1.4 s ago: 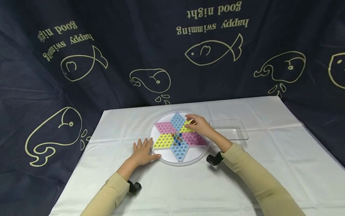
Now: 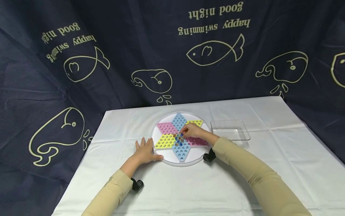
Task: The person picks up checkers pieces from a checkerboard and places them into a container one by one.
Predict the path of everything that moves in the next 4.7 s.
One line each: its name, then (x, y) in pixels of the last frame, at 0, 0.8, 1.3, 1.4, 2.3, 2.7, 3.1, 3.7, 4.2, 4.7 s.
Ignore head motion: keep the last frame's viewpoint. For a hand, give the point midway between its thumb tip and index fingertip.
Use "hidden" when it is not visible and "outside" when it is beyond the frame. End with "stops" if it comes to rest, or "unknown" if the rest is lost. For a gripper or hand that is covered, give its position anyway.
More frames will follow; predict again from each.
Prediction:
blue glass marble: (182, 136) (182, 133) (182, 129) (182, 128) (195, 118) (204, 115) (214, 114) (222, 116) (228, 117) (229, 120)
right hand: (185, 137) (185, 135) (184, 131) (184, 130) (197, 119) (207, 116) (216, 115) (225, 117) (230, 118) (231, 121)

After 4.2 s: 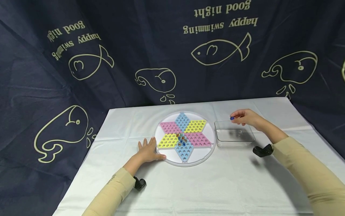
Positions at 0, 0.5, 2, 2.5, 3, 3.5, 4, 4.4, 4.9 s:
blue glass marble: (232, 118) (233, 121) (221, 143) stops
right hand: (235, 119) (236, 122) (213, 120) (202, 124) (195, 129) (190, 136) (190, 140) (189, 142) (190, 143)

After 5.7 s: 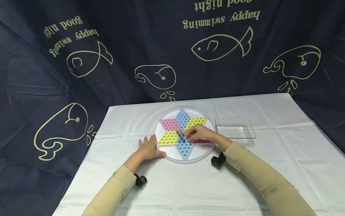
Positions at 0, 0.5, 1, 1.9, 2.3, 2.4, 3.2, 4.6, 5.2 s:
orange-red glass marble: (188, 136) (191, 132) (199, 125) (216, 119) (223, 118) (225, 119) (235, 119) (226, 140) (226, 140)
right hand: (191, 139) (194, 134) (201, 127) (218, 120) (225, 120) (227, 120) (237, 120) (226, 116) (210, 118)

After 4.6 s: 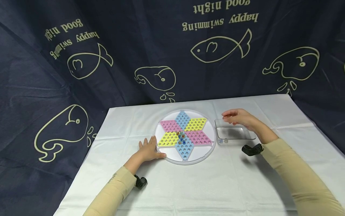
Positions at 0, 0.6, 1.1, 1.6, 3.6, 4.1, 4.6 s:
right hand: (226, 117) (210, 119) (197, 124) (190, 129) (187, 139) (186, 137) (188, 134)

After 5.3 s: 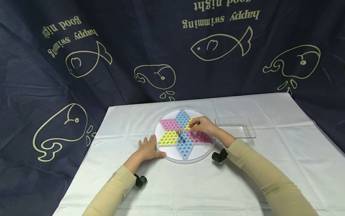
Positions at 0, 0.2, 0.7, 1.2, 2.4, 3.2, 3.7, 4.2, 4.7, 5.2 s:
red glass marble: (191, 126) (193, 124) (203, 119) (211, 116) (227, 114) (232, 117) (223, 135) stops
right hand: (193, 128) (196, 126) (205, 120) (213, 117) (229, 115) (234, 118) (234, 118) (231, 117) (218, 117) (206, 121)

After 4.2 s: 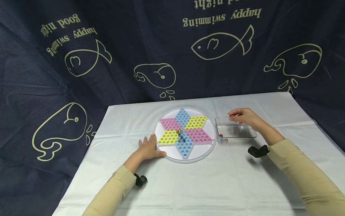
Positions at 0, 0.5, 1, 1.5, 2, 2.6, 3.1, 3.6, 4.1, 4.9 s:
right hand: (231, 116) (218, 117) (206, 120) (198, 124) (192, 131) (187, 138) (187, 140) (187, 143) (187, 144) (188, 138)

